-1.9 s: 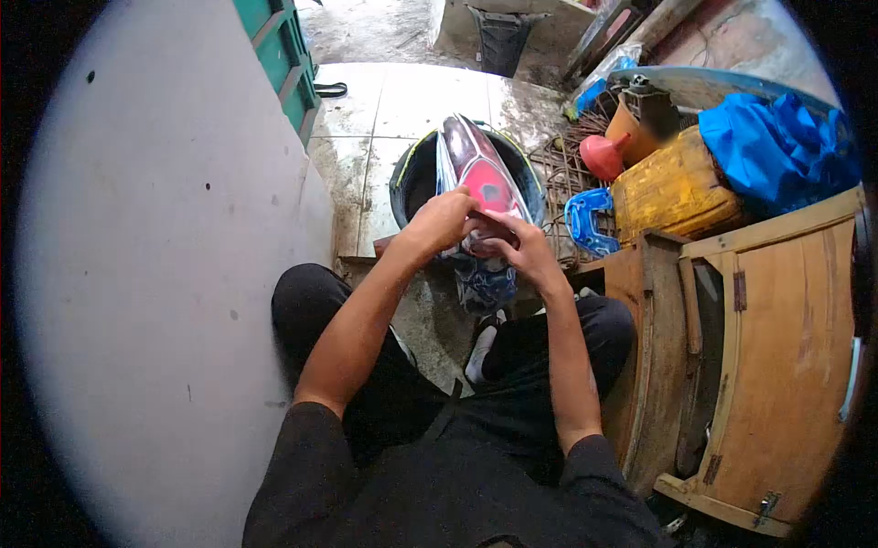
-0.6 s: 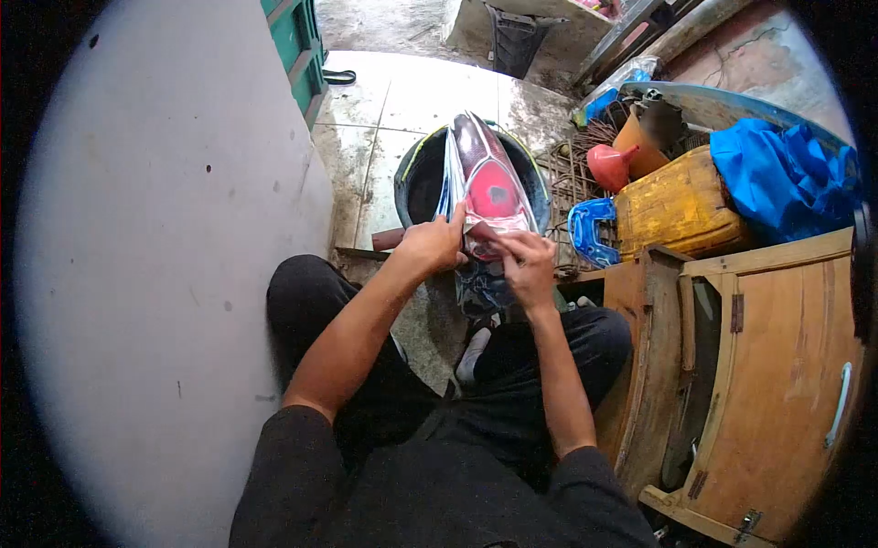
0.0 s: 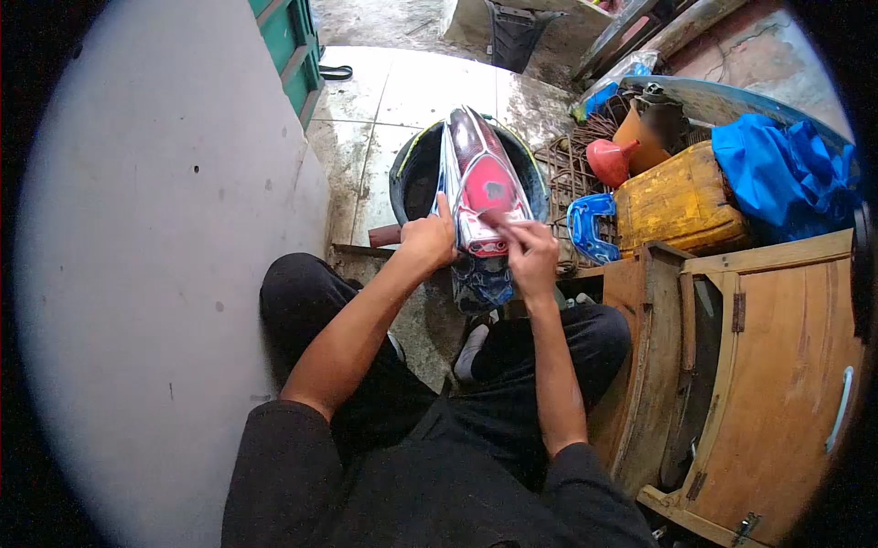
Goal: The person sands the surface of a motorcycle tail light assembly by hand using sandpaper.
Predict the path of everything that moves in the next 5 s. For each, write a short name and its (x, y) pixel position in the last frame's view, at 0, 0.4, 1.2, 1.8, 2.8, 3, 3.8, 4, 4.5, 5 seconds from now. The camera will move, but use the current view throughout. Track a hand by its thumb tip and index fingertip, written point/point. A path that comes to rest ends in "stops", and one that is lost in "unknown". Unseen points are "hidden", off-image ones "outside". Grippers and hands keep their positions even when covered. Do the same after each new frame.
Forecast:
small piece of brown sandpaper: (494, 219) (496, 218) (478, 229) (474, 234) (506, 216) (509, 215) (481, 219) (475, 225) (496, 221) (503, 218)
right hand: (498, 240)/(498, 233) (510, 232)/(509, 226) (506, 234)/(505, 228) (510, 239)/(505, 234) (518, 231)/(520, 227) (511, 234)/(513, 227) (499, 229)/(501, 225) (499, 230)/(500, 224) (511, 236)/(510, 229) (516, 236)/(515, 230)

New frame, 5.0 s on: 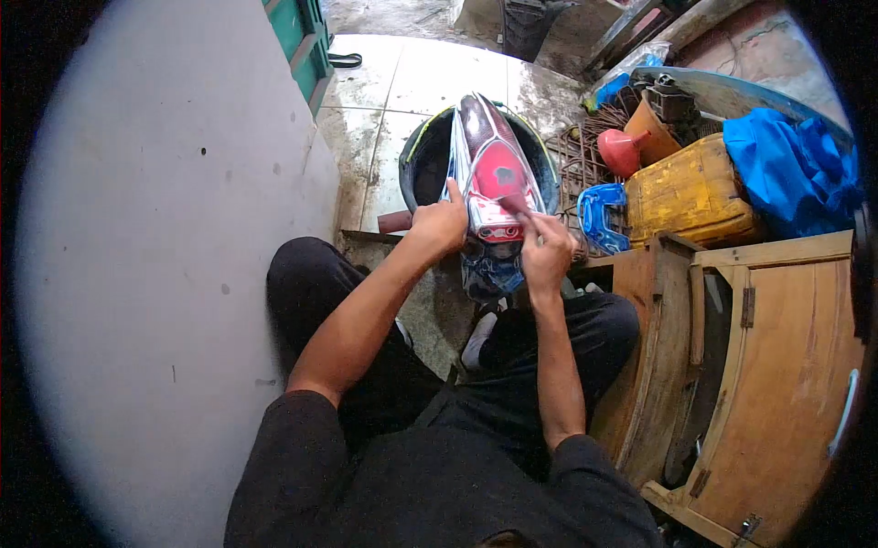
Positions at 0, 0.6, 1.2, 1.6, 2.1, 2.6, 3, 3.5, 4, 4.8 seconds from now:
small piece of brown sandpaper: (513, 204) (510, 204) (492, 210) (490, 214) (514, 201) (522, 200) (517, 203) (503, 214) (509, 210) (500, 221)
right hand: (527, 222)/(525, 216) (513, 225)/(513, 220) (514, 225)/(512, 218) (506, 230)/(509, 223) (521, 220)/(524, 214) (509, 222)/(510, 199) (501, 235)/(515, 198) (501, 235)/(493, 216) (504, 225)/(494, 211) (502, 233)/(494, 218)

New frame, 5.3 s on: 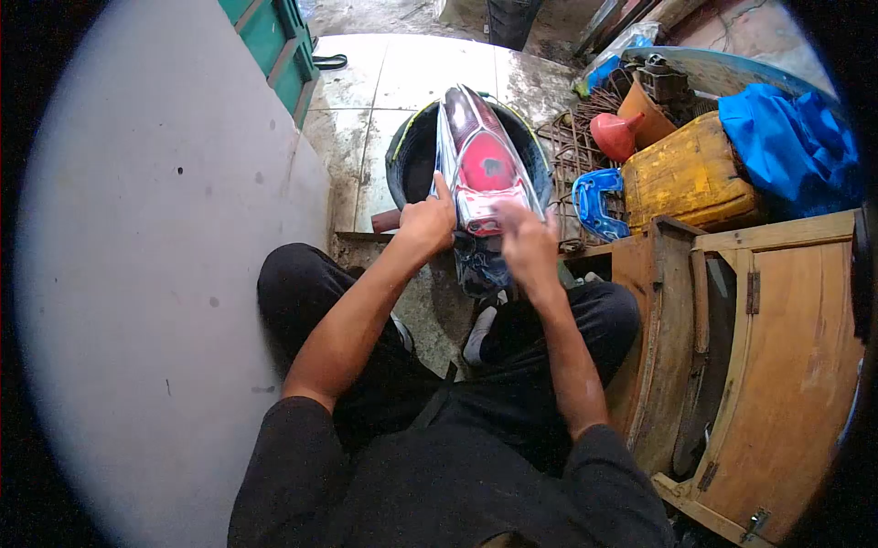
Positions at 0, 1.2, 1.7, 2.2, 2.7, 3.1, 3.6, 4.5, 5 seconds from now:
small piece of brown sandpaper: (503, 210) (512, 209) (511, 209) (520, 202) (517, 199) (476, 212) (472, 213) (492, 203) (484, 203)
right hand: (502, 217)/(496, 207) (496, 225)/(486, 217) (506, 214)/(502, 207) (502, 207)/(498, 201) (512, 201)/(510, 198) (480, 224)/(474, 219) (490, 216)/(481, 209) (501, 204)/(492, 200) (489, 210)/(483, 205)

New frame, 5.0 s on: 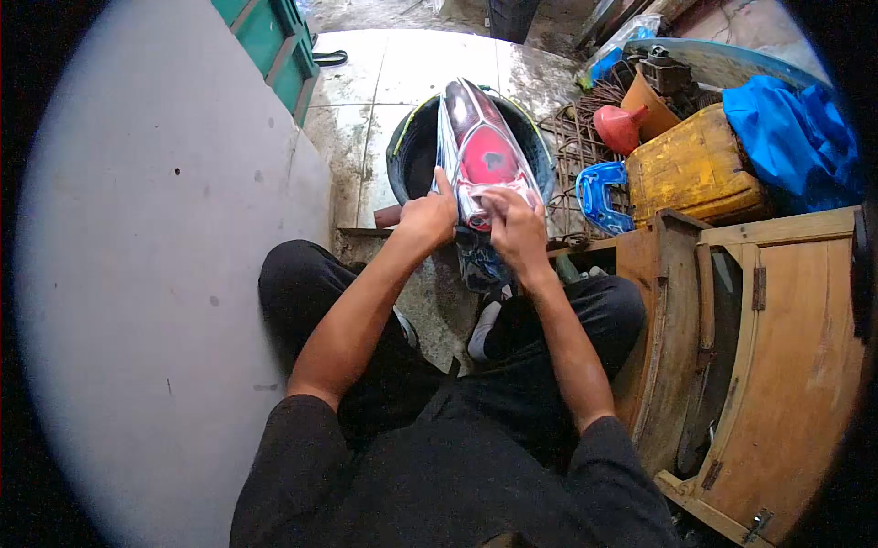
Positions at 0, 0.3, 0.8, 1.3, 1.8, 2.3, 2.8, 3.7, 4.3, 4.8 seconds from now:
small piece of brown sandpaper: (486, 197) (502, 186) (510, 185) (503, 182) (494, 185) (503, 187) (505, 186) (516, 185) (503, 193) (509, 191)
right hand: (491, 205)/(484, 199) (496, 200)/(487, 194) (499, 198)/(491, 194) (504, 189)/(500, 185) (493, 191)/(489, 189) (498, 200)/(489, 191) (501, 201)/(492, 190) (502, 199)/(495, 194) stops

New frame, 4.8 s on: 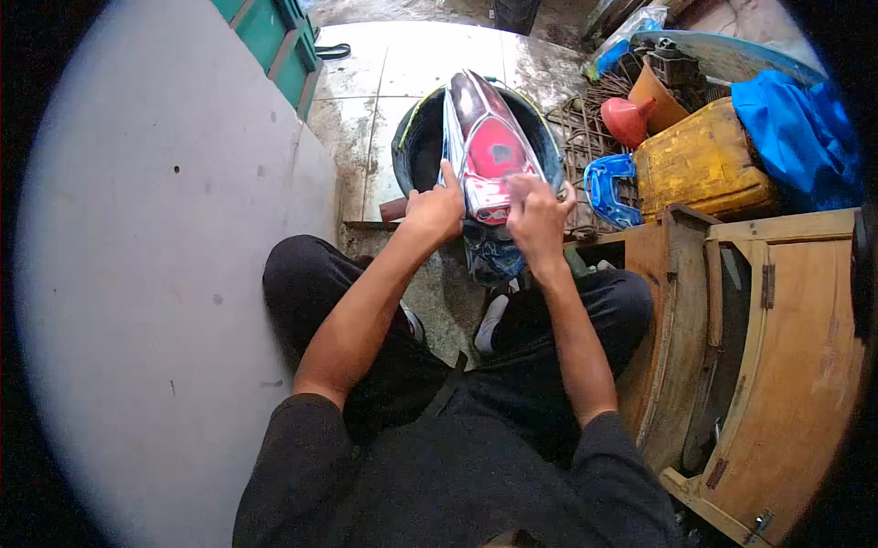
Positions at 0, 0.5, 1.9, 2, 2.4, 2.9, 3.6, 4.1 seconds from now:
small piece of brown sandpaper: (517, 184) (527, 183) (504, 200) (530, 191) (523, 197) (518, 199) (511, 202) (532, 191)
right hand: (513, 191)/(507, 185) (529, 188)/(527, 184) (512, 206)/(505, 203) (522, 197)/(517, 194) (521, 195)/(519, 194) (508, 204)/(505, 201) (518, 201)/(514, 201) (528, 195)/(520, 195)

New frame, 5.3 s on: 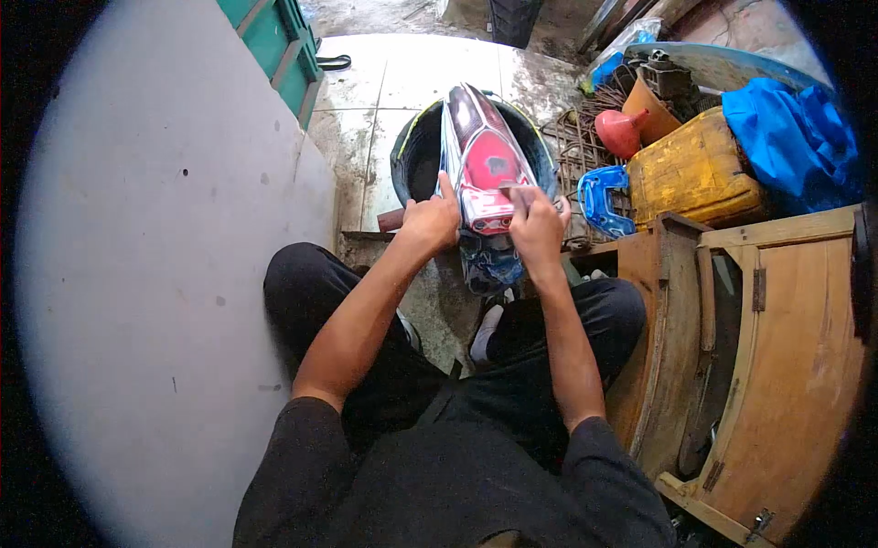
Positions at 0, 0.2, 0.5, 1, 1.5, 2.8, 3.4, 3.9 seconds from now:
small piece of brown sandpaper: (514, 195) (491, 203) (503, 196) (481, 209) (512, 188) (526, 184) (517, 186) (519, 184)
right hand: (514, 196)/(509, 194) (488, 212)/(482, 210) (496, 204)/(491, 197) (483, 215)/(475, 209) (521, 187)/(517, 182) (529, 183)/(527, 184) (524, 185)/(522, 183) (522, 185)/(521, 183)

